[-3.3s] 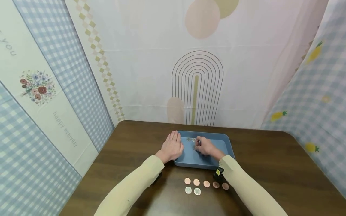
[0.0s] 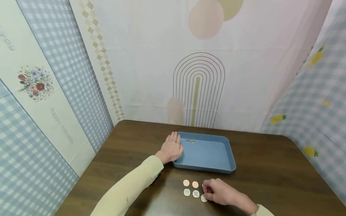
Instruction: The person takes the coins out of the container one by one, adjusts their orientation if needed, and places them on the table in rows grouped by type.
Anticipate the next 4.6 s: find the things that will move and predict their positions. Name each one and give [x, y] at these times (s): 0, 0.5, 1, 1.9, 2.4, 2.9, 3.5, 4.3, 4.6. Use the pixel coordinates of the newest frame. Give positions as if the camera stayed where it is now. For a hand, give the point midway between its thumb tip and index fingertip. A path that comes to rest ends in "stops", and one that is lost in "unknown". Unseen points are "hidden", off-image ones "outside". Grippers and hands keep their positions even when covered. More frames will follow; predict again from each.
right hand: [206, 194] [206, 175] [202, 152] [200, 144] [198, 141] [196, 138] [196, 135] [196, 140] [197, 144]

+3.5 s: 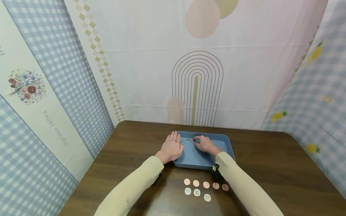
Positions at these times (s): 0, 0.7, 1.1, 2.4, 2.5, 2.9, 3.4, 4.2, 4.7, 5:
silver coin: [193, 140] [195, 143] [195, 147] [198, 154] [198, 156] [202, 158] [204, 160] [210, 176] [212, 188] [214, 202]
right hand: [195, 141] [195, 145] [195, 150] [196, 156] [197, 157] [201, 159] [204, 159] [210, 175] [213, 186] [214, 200]

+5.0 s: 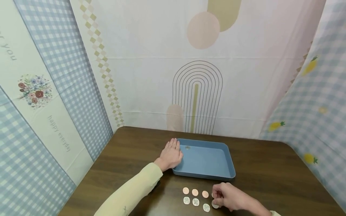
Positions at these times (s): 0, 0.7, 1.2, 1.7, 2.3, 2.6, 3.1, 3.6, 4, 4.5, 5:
silver coin: [215, 204] [216, 214] stops
right hand: [215, 202] [216, 211] [213, 205] [204, 187] [196, 165] [192, 160] [191, 153] [188, 149] [188, 149] [188, 151] [190, 151]

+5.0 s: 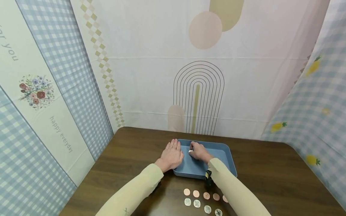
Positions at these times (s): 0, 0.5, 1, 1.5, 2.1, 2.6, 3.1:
silver coin: [191, 151] [193, 149] [198, 147] [202, 149] [208, 156] [211, 167] [216, 193]
right hand: [191, 151] [192, 151] [196, 148] [201, 150] [207, 157] [211, 168] [217, 191]

